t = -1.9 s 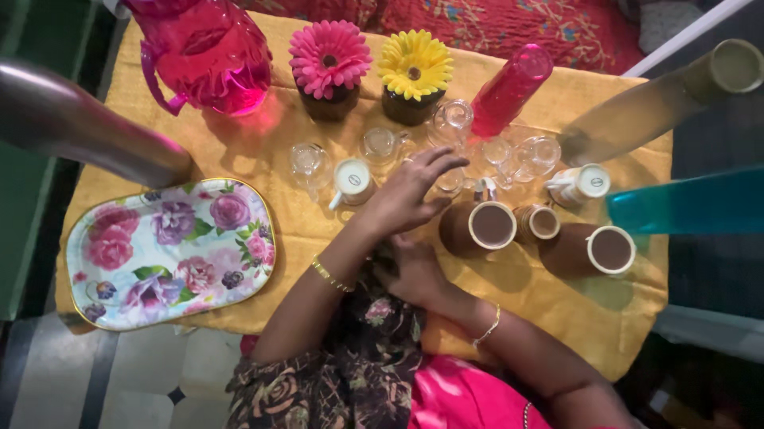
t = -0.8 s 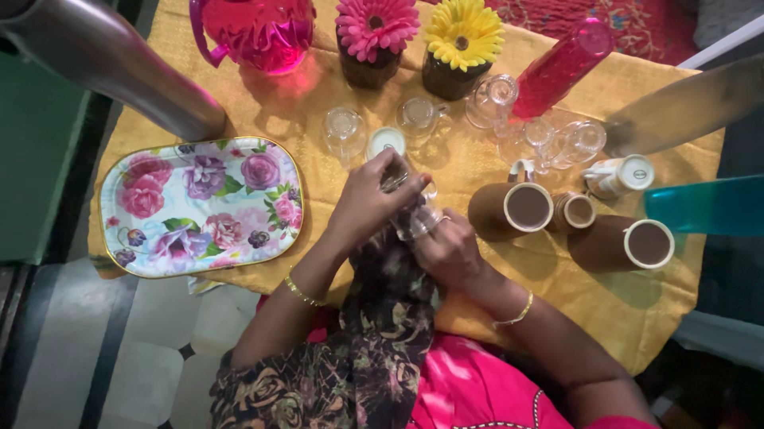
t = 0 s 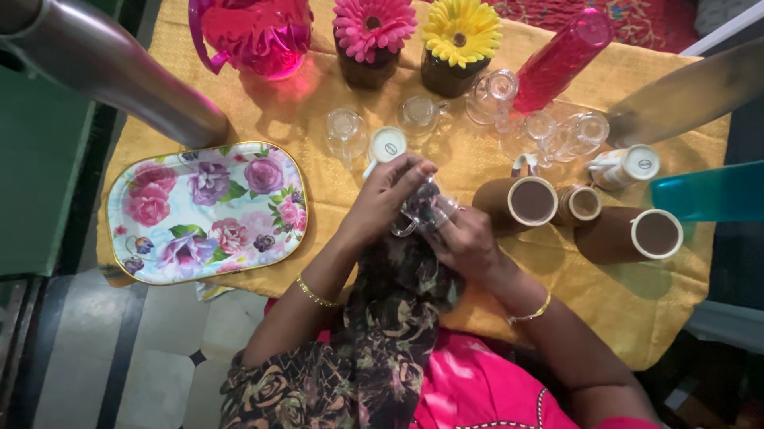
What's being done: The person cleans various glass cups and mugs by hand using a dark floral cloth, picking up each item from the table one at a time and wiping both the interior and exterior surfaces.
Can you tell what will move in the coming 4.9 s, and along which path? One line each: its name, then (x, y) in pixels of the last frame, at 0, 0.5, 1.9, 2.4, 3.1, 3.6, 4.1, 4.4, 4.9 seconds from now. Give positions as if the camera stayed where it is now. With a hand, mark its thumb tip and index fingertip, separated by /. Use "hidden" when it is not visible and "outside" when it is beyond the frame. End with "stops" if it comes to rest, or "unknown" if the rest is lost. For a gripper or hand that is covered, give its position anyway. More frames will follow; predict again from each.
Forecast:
small clear glass cup: (424, 209) (444, 180) (465, 175) (452, 186) (459, 189) (457, 180) (471, 186) (461, 191) (470, 179)
dark floral cloth: (406, 272) (427, 257) (416, 257) (409, 263) (408, 263) (416, 260) (428, 260) (414, 262) (423, 257)
left hand: (425, 166)/(436, 169) (433, 173)/(440, 150) (447, 157)/(474, 135) (452, 173)/(447, 151) (449, 178)/(457, 152) (441, 180)/(470, 137) (450, 189)/(464, 128) (453, 186)/(465, 140) (439, 172)/(455, 124)
right hand: (420, 229)/(426, 200) (442, 207)/(440, 187) (443, 206)/(463, 185) (435, 218)/(452, 192) (438, 224)/(455, 197) (444, 219)/(451, 192) (458, 225)/(462, 190) (436, 229)/(455, 196) (459, 214)/(465, 194)

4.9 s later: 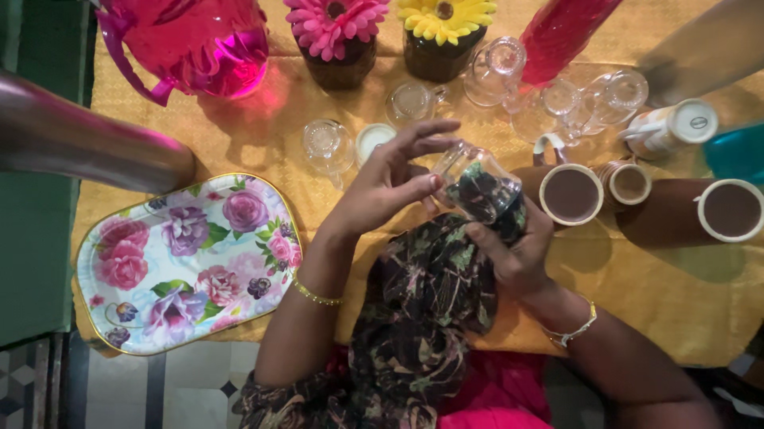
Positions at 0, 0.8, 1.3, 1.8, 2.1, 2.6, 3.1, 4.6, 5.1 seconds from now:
small clear glass cup: (477, 185) (462, 190) (464, 190) (459, 200) (432, 194) (452, 203) (437, 153) (467, 167) (475, 156)
dark floral cloth: (436, 280) (434, 281) (437, 278) (427, 287) (426, 275) (435, 276) (440, 262) (443, 243) (439, 252)
left hand: (439, 183)/(451, 120) (436, 169)/(434, 153) (455, 189)/(425, 167) (447, 173)/(432, 171) (407, 150)/(417, 174) (440, 169)/(462, 152) (439, 179)/(427, 166) (462, 161)/(450, 165) (468, 183)/(454, 160)
right hand: (471, 225)/(475, 198) (468, 223)/(464, 199) (485, 224)/(471, 199) (450, 241)/(452, 207) (461, 244)/(474, 218) (485, 227)/(502, 197) (458, 226)/(482, 188) (463, 195)/(502, 144) (464, 192)/(465, 166)

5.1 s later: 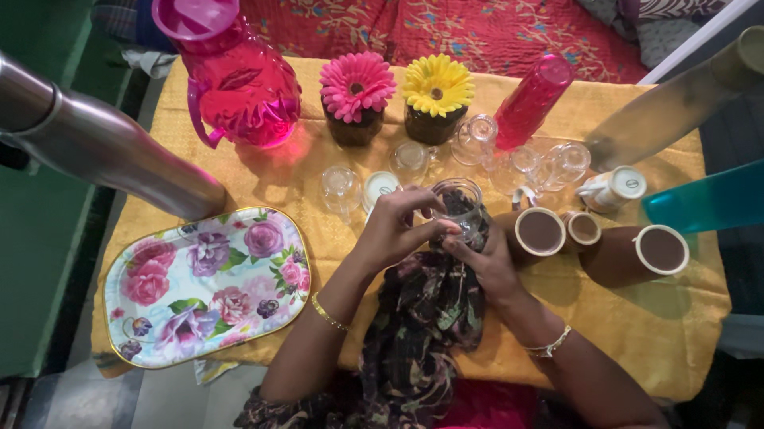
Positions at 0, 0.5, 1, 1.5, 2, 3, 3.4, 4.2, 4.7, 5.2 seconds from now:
small clear glass cup: (457, 209) (454, 197) (451, 191) (418, 196) stops
clear glass mug: (474, 141) (474, 141) (474, 141) (474, 141) (474, 141) (474, 141) (474, 141) (476, 159) (419, 140) (373, 138)
dark floral cloth: (430, 292) (425, 298) (429, 302) (425, 299) (426, 299) (433, 300) (427, 336) (431, 324) (426, 303) (453, 325)
left hand: (453, 230)/(442, 212) (453, 220)/(443, 203) (448, 202)/(440, 191) (431, 202)/(440, 221) (436, 219)/(447, 217) (417, 237)/(417, 221) (478, 206)/(479, 164) (464, 178)/(475, 164) (426, 152)/(405, 103) (383, 147)/(369, 63)
right hand: (450, 241)/(450, 221) (430, 246)/(430, 236) (437, 246)/(438, 232) (441, 263)/(458, 234) (439, 259)/(447, 228) (440, 244)/(441, 207) (430, 254)/(435, 226) (443, 255)/(443, 224) (456, 260)/(464, 230) (496, 299)/(504, 244)

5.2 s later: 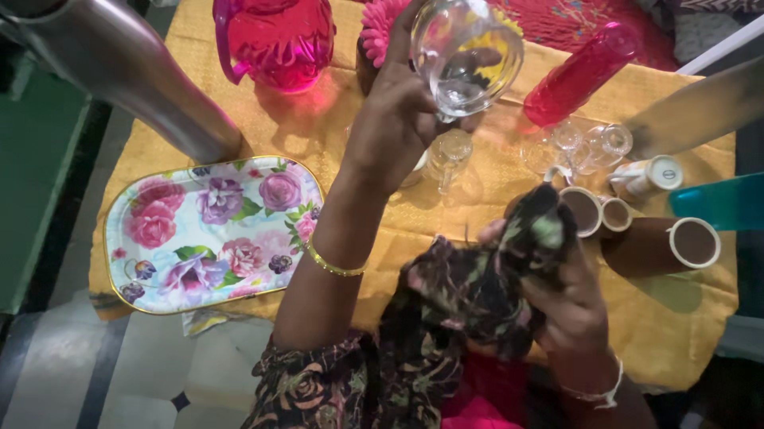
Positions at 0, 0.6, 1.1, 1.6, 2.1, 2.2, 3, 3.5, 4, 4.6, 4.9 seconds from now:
clear glass mug: (467, 54) (469, 160) (471, 175) (466, 169) (491, 158) (492, 155) (491, 148) (485, 162) (490, 164) (488, 145) (484, 163)
dark floral cloth: (483, 284) (461, 261) (439, 278) (442, 274) (461, 258) (464, 254) (466, 256) (443, 260) (445, 265) (473, 249) (445, 269)
left hand: (437, 88)/outside (468, 180)/(467, 114) (470, 155)/(478, 133) (468, 157)/(491, 130) (473, 150)/(490, 118) (474, 144)/(485, 120) (483, 165)/(494, 114) (481, 163)/(482, 135) (473, 159)/(494, 134) (488, 166)/(492, 108) (480, 160)/(491, 120)
right hand: (534, 260)/(546, 206) (498, 197)/(484, 170) (454, 209)/(464, 185) (440, 211)/(456, 180) (483, 195)/(478, 168) (482, 187)/(474, 162) (511, 177)/(494, 166) (468, 196)/(479, 178) (462, 203)/(480, 179) (517, 169)/(495, 158) (453, 202)/(484, 167)

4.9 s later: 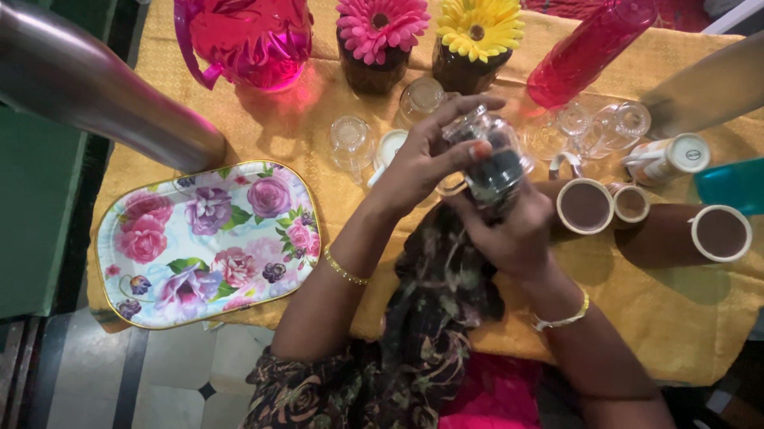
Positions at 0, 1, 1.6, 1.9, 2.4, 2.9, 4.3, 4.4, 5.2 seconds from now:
clear glass mug: (487, 156) (484, 168) (479, 167) (483, 151) (479, 158) (476, 157) (466, 139) (468, 140) (475, 156)
dark floral cloth: (448, 272) (448, 262) (477, 240) (473, 236) (463, 244) (462, 252) (455, 254) stops
left hand: (483, 153)/(496, 102) (472, 142)/(498, 110) (475, 175)/(493, 128) (475, 139)/(477, 131) (487, 153)/(493, 139) (489, 151)/(488, 137) (468, 133)/(474, 134) (469, 131)/(472, 130) (480, 143)/(480, 144)
right hand: (456, 197)/(489, 157) (476, 194)/(482, 173) (515, 174)/(523, 150) (520, 157)/(541, 141) (468, 179)/(508, 135) (459, 178)/(508, 130) (450, 173)/(499, 134) (449, 175)/(489, 141) (487, 177)/(491, 164)

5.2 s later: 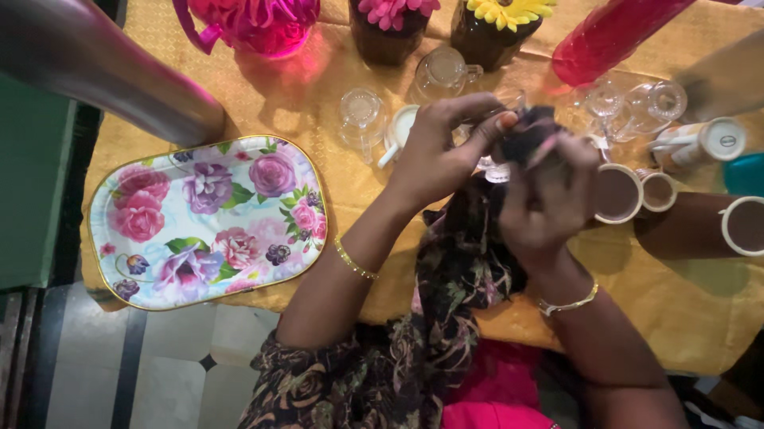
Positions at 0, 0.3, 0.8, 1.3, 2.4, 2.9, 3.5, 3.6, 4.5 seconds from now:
clear glass mug: (501, 133) (501, 129) (515, 142) (506, 123) (517, 123) (515, 132) (504, 124) (517, 127) (506, 141)
dark floral cloth: (472, 244) (469, 241) (475, 241) (480, 236) (466, 248) (481, 237) (476, 236) (482, 232) (476, 239)
right hand: (515, 157)/(520, 143) (523, 157)/(531, 148) (544, 158)/(548, 143) (537, 152)/(547, 127) (500, 184)/(500, 178) (556, 140)/(545, 133) (540, 146)/(536, 130) (563, 130)/(545, 117) (544, 139)/(538, 129)

